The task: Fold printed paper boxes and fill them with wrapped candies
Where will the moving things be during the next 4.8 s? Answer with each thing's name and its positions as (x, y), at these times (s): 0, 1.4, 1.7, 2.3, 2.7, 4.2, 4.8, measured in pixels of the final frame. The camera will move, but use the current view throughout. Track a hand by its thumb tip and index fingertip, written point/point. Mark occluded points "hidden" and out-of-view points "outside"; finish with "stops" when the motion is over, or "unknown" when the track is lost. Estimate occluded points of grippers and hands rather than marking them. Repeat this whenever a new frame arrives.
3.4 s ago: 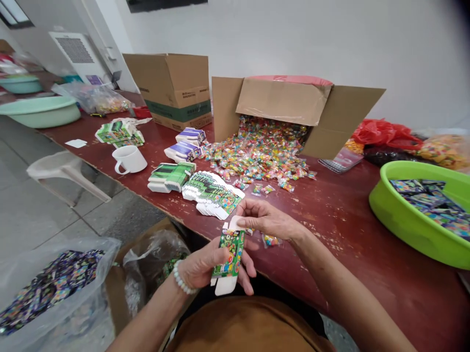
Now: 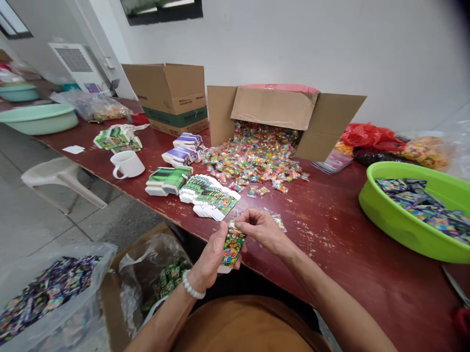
green printed paper box: (232, 247) (229, 256) (244, 250) (238, 254) (236, 255) (170, 257) hidden
clear-wrapped colorful candy: hidden (282, 208) (257, 218) hidden hidden hidden hidden
left hand: (225, 222)/(244, 243) (235, 261)/(239, 247) (254, 255)/(259, 235) (239, 228)/(252, 233) (235, 226)/(248, 229) (170, 241)/(172, 238) (191, 226)/(189, 217)
right hand: (233, 226)/(237, 228) (286, 202)/(286, 204) (261, 213)/(263, 217) (244, 234)/(242, 226) (243, 235)/(245, 240) (226, 210)/(231, 192) (236, 194)/(242, 196)

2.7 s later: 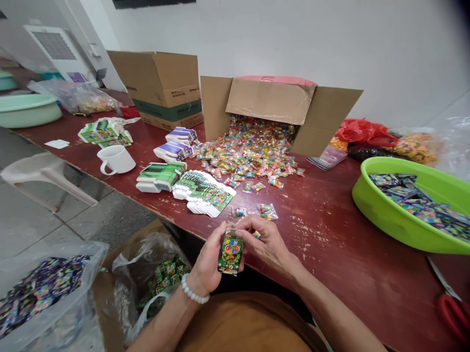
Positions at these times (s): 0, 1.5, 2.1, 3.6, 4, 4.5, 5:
green printed paper box: (231, 252) (162, 256) hidden hidden hidden hidden hidden
green printed paper box: (221, 199) (221, 199) (219, 197) (225, 258) (221, 231) (223, 233) (222, 247)
left hand: (229, 223)/(243, 226) (162, 239)/(164, 236) (183, 224)/(182, 214) (241, 260)/(240, 267) (233, 234)/(234, 229) (224, 231)/(215, 213) (223, 227)/(223, 224)
right hand: (237, 232)/(239, 237) (221, 207)/(226, 188) (231, 190)/(237, 192) (238, 251)/(232, 237) (229, 225)/(231, 232) (228, 222)/(228, 214) (228, 223)/(231, 217)

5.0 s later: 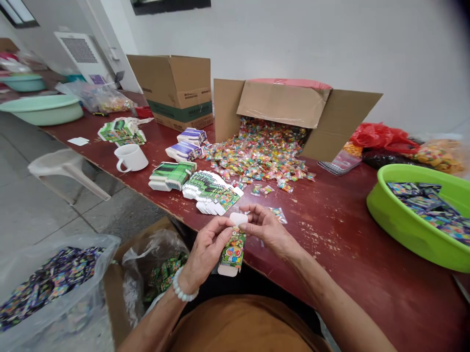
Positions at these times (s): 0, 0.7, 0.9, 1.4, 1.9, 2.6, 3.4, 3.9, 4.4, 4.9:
green printed paper box: (233, 248) (231, 247) (231, 245) (240, 261) (210, 292) (242, 251) (238, 256) stops
clear-wrapped colorful candy: hidden hidden hidden (276, 212) (274, 213) (252, 238) hidden hidden hidden hidden
left hand: (234, 229)/(233, 226) (228, 217)/(247, 239) (227, 218)/(247, 233) (244, 249)/(244, 241) (215, 298)/(219, 285) (250, 257)/(252, 245) (241, 235)/(250, 239) (233, 228)/(251, 245) (240, 230)/(250, 236) (230, 222)/(251, 221)
right hand: (238, 225)/(241, 219) (235, 225)/(236, 227) (236, 223)/(238, 228) (267, 213)/(266, 204) (274, 217)/(274, 215) (258, 236)/(257, 237) (250, 232)/(248, 231) (245, 238)/(244, 240) (242, 234)/(241, 232) (239, 234)/(241, 238)

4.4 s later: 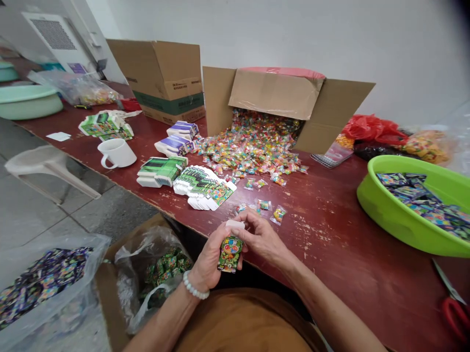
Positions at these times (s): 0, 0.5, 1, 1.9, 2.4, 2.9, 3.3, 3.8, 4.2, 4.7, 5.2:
green printed paper box: (222, 193) (222, 193) (222, 193) (222, 193) (213, 196) (227, 239) (230, 242) (232, 239) (233, 230) (239, 246) (234, 246)
left hand: (232, 225)/(242, 231) (222, 218)/(243, 215) (229, 225)/(238, 216) (170, 238)/(167, 234) (189, 205)/(189, 197) (232, 250)/(251, 245) (236, 254)/(254, 248) (249, 237)/(251, 236) (236, 234)/(220, 209) (237, 232)/(232, 225) (233, 229)/(227, 218)
right hand: (234, 229)/(233, 227) (231, 229)/(232, 233) (224, 256)/(225, 236) (225, 197)/(232, 182) (229, 191)/(234, 192) (232, 208)/(233, 208) (238, 227)/(240, 198) (240, 222)/(240, 222) (241, 217)/(245, 205) (243, 220)/(246, 226) (238, 223)/(241, 223)

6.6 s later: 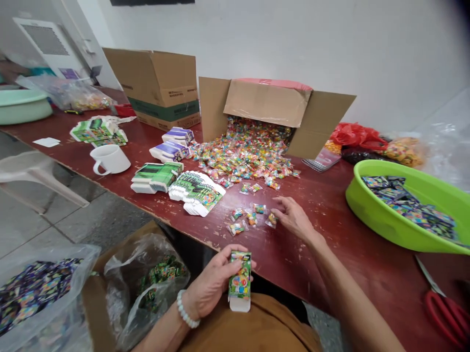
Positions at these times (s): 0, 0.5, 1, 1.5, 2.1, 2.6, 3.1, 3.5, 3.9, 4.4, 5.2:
green printed paper box: (239, 280) (208, 284) (231, 257) (232, 251) (229, 257) (224, 254) (216, 251) (211, 249) (152, 269) hidden hidden
green printed paper box: (211, 198) (211, 198) (211, 198) (211, 198) (211, 198) (211, 198) (211, 198) (211, 198) (211, 198) (206, 202) (209, 251)
clear-wrapped colorful candy: (272, 220) (274, 212) (237, 235) (241, 237) hidden hidden hidden hidden hidden hidden hidden
left hand: (242, 258)/(244, 251) (214, 287)/(221, 273) (239, 256)/(241, 235) (242, 251)/(242, 233) (230, 228)/(243, 234) (218, 221)/(238, 219) (218, 222)/(231, 223) (206, 221)/(220, 219) (155, 239)/(156, 236) (176, 227)/(174, 215) (208, 263)/(232, 250)
right hand: (268, 211)/(268, 203) (272, 209)/(272, 213) (242, 227)/(242, 234) (241, 225)/(242, 231) (235, 233)/(233, 232) (226, 237)/(228, 238) (214, 269)/(214, 235) (215, 263)/(202, 229) (208, 210)/(213, 192) (214, 198)/(223, 193) (212, 221)/(211, 217)

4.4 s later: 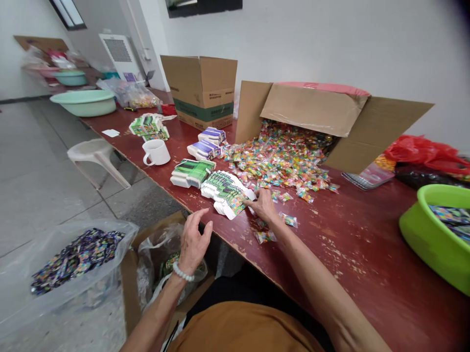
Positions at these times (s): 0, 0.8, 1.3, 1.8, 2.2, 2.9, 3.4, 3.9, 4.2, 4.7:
green printed paper box: (236, 201) (248, 254) (250, 253) (253, 258) (253, 253) (261, 233) (265, 253) (261, 254) (259, 256) (260, 251)
left hand: (210, 221)/(209, 209) (250, 268)/(269, 259) (259, 259)/(268, 256) (268, 266)/(271, 270) (277, 266)/(270, 265) (264, 240)/(248, 212) (268, 237)/(261, 228) (262, 231)/(260, 228) (257, 226)/(271, 238) (256, 224)/(273, 249)
right hand: (244, 199)/(253, 196) (255, 225)/(250, 220) (257, 239)/(258, 229) (269, 245)/(269, 246) (262, 246)/(263, 231) (270, 226)/(272, 214) (271, 226)/(272, 232) (269, 230)/(272, 231) (268, 238)/(268, 240) (266, 230)/(266, 228)

